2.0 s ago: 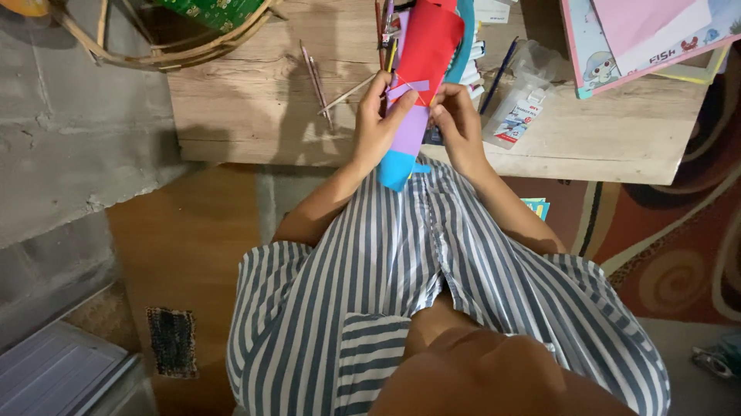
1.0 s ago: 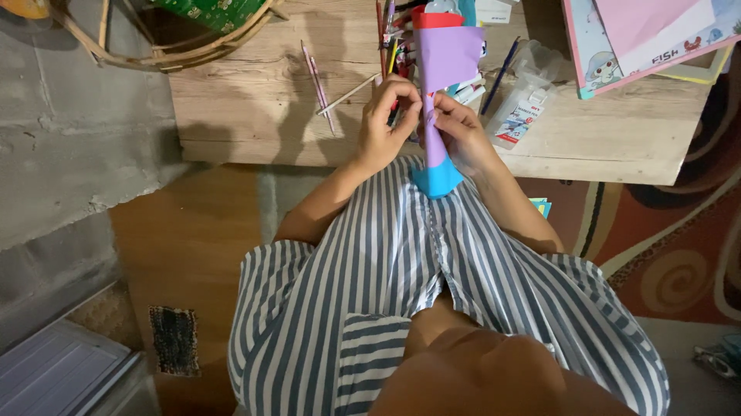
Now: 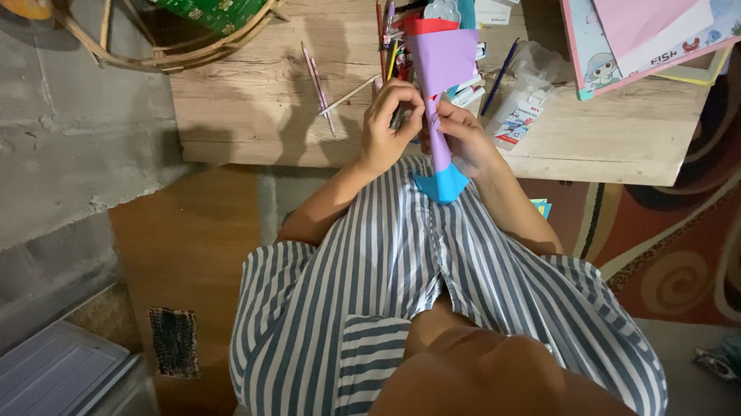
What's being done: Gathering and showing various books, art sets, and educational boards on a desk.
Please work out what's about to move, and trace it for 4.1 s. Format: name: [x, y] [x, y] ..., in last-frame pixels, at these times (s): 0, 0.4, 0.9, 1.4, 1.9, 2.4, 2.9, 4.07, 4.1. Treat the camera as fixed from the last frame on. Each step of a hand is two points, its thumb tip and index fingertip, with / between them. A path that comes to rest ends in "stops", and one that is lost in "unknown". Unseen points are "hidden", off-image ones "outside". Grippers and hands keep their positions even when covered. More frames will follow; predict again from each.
roll of red, purple and blue paper: [439, 106] [443, 109] [449, 89] [428, 96] [436, 99] [435, 87] [417, 87] stops
left hand: [421, 107]/[415, 101] [426, 118]/[415, 109] [425, 110]/[413, 85] [411, 98]/[407, 92] [421, 116]/[416, 90] [410, 108]/[411, 82] [402, 100]/[398, 80] [398, 129]/[399, 118] [397, 129]/[397, 118]
right hand: [438, 120]/[423, 113] [440, 110]/[429, 111] [447, 97]/[445, 79] [427, 108]/[432, 97] [433, 98]/[442, 94] [418, 112]/[422, 108] [445, 95]/[456, 92] [453, 137]/[450, 132] [454, 141]/[449, 138]

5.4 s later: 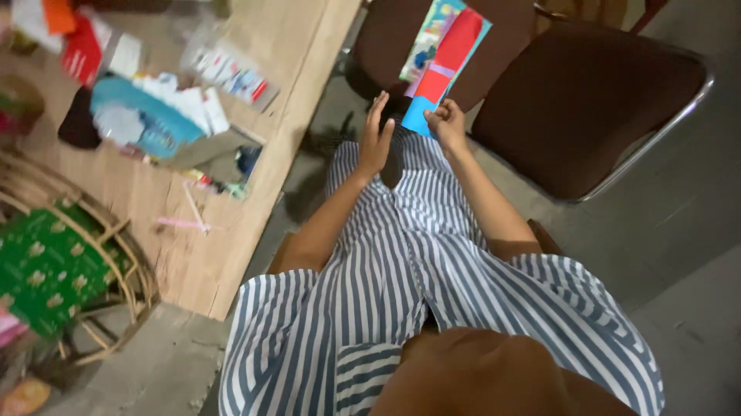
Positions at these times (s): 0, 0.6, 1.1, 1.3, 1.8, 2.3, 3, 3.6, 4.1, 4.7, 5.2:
pink paper pack with yellow header: [19, 357] [19, 357] [19, 357] [19, 357] [19, 357] [19, 357] [19, 357] outside outside [53, 13] [367, 123]
left hand: [393, 118]/[386, 94] [415, 87]/[408, 66] [423, 89]/[417, 64] [425, 89]/[422, 64] [362, 147]/[354, 117] [163, 174]/[119, 145] outside outside outside [36, 58]/[21, 34] [330, 121]/[330, 95]
right hand: [425, 111]/[434, 107] [435, 96]/[443, 88] [439, 99]/[450, 84] [439, 97]/[459, 81] [380, 145]/[390, 118] [187, 155]/[161, 128] outside outside outside outside [398, 122]/[401, 112]

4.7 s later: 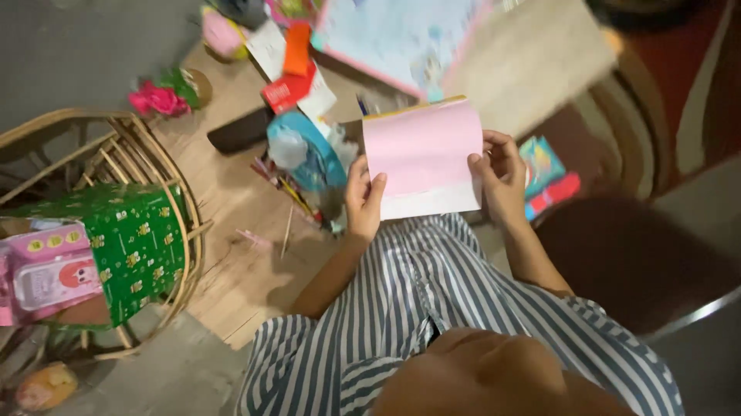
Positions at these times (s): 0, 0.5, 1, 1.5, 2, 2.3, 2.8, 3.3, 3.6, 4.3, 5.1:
pink paper pack with yellow header: [424, 158] [533, 250] [525, 217] [527, 187] [522, 183] [522, 183] [522, 183] [522, 183] [522, 183] [522, 183] hidden
pink-framed whiteboard with ruler: [399, 32] [399, 32] [399, 32] [399, 32] [399, 32] [399, 32] [399, 32] [399, 32] outside outside [566, 160]
left hand: [385, 175]/[377, 155] [522, 248]/[527, 228] [516, 213]/[523, 198] [517, 204]/[528, 182] [526, 237]/[534, 214] [499, 275]/[503, 247] [394, 237]/[380, 214] [399, 119]/[379, 87] [392, 34]/outside [370, 10]/outside [477, 209]/[464, 170]
right hand: [473, 157]/[480, 137] [574, 264]/[571, 252] [548, 229]/[561, 220] [524, 216]/[548, 206] [542, 244]/[561, 225] [516, 277]/[531, 254] [431, 234]/[427, 216] [463, 118]/[490, 88] [465, 107]/[470, 95] [464, 115]/[467, 91] [539, 264]/[545, 241]

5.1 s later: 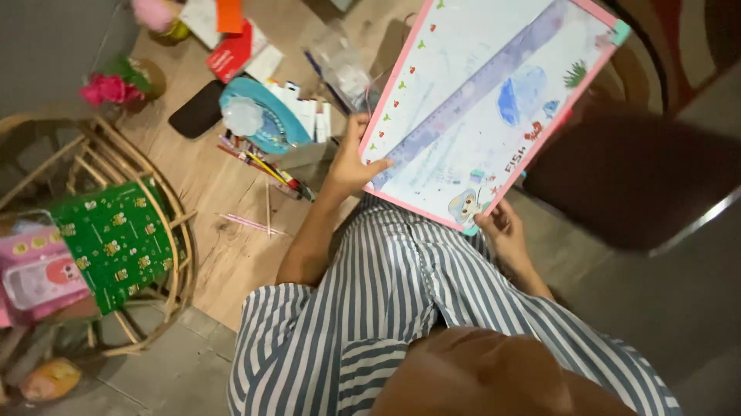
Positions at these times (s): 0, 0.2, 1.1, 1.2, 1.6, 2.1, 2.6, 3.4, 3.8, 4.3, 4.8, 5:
pink-framed whiteboard with ruler: [484, 102] [510, 151] [521, 143] [517, 141] [508, 135] [506, 141] stops
gray picture frame with brown backing: [385, 40] [385, 40] [385, 40] [385, 40] [385, 40] [385, 40] [385, 40] [385, 40] outside outside outside outside
left hand: [391, 162]/[371, 120] [430, 198]/[419, 159] [478, 156]/[481, 133] [476, 152]/[480, 129] [472, 145]/[465, 119] [508, 182]/[507, 161] [448, 228]/[439, 200] [356, 56]/[328, 34] [341, 22]/[323, 10] [340, 14]/[327, 7] [344, 57]/[329, 41] [368, 109]/[356, 92]
right hand: [475, 218]/[482, 194] [511, 245]/[516, 225] [511, 193]/[516, 185] [512, 189]/[519, 181] [509, 180]/[517, 171] [521, 189]/[529, 177] [469, 224]/[472, 206] [411, 14]/outside outside outside outside [504, 63]/[496, 70]

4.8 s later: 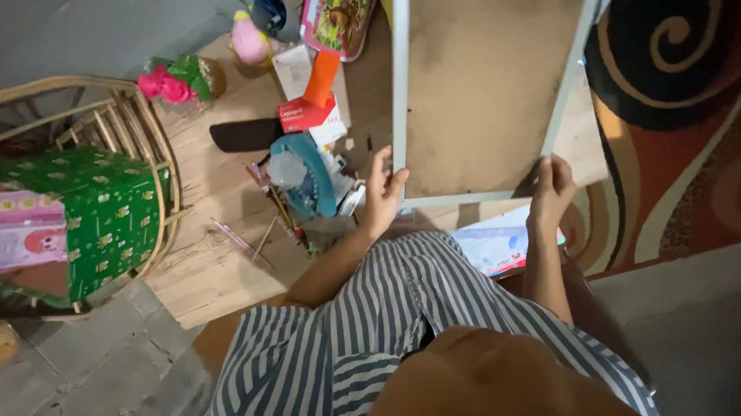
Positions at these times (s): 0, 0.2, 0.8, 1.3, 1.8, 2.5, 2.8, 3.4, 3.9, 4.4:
gray picture frame with brown backing: [486, 92] [509, 140] [528, 306] [495, 258] [489, 242] [511, 251] stops
yellow activity book: [460, 279] [460, 279] [460, 279] [460, 279] [460, 279] [460, 279] [460, 279] [460, 279] [501, 35] [498, 62]
left hand: [406, 170]/[396, 149] [413, 224]/[407, 205] [459, 319]/[465, 306] [449, 269]/[457, 259] [448, 254]/[450, 241] [461, 341]/[473, 329] [438, 350]/[444, 333] [438, 160]/[419, 131] [431, 135]/[422, 120] [429, 148]/[422, 136]
right hand: [548, 160]/[544, 156] [546, 220]/[536, 221] [515, 363]/[514, 364] [491, 306]/[489, 301] [490, 292]/[491, 291] [482, 319]/[490, 310] [468, 345]/[476, 331] [540, 163]/[545, 142] [559, 115]/[599, 91] [544, 154]/[562, 132]

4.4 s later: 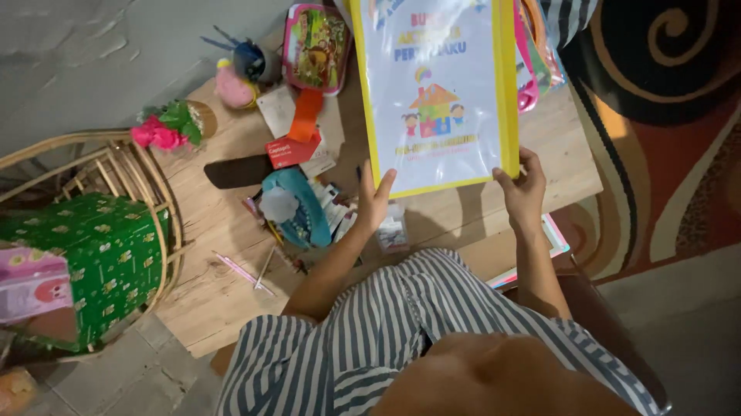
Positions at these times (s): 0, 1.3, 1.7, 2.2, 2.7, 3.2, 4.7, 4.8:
yellow activity book: [438, 92] [520, 251] [515, 239] stops
pink bear timetable with stacked sheets: hidden [387, 119] [387, 119] [387, 119] [387, 119] [387, 119] [431, 83] [435, 109]
left hand: [392, 170]/[386, 159] [468, 259]/[469, 245] [469, 244]/[468, 231] [503, 293]/[513, 272] [436, 304]/[433, 283] [419, 167]/[406, 145] [392, 142]/[388, 133] [394, 164]/[392, 159]
right hand: [497, 168]/[511, 148] [516, 281]/[525, 275] [514, 271]/[527, 267] [522, 293]/[536, 282] [463, 307]/[467, 291] [484, 172]/[480, 155] [515, 115]/[509, 114] [511, 140]/[507, 129]

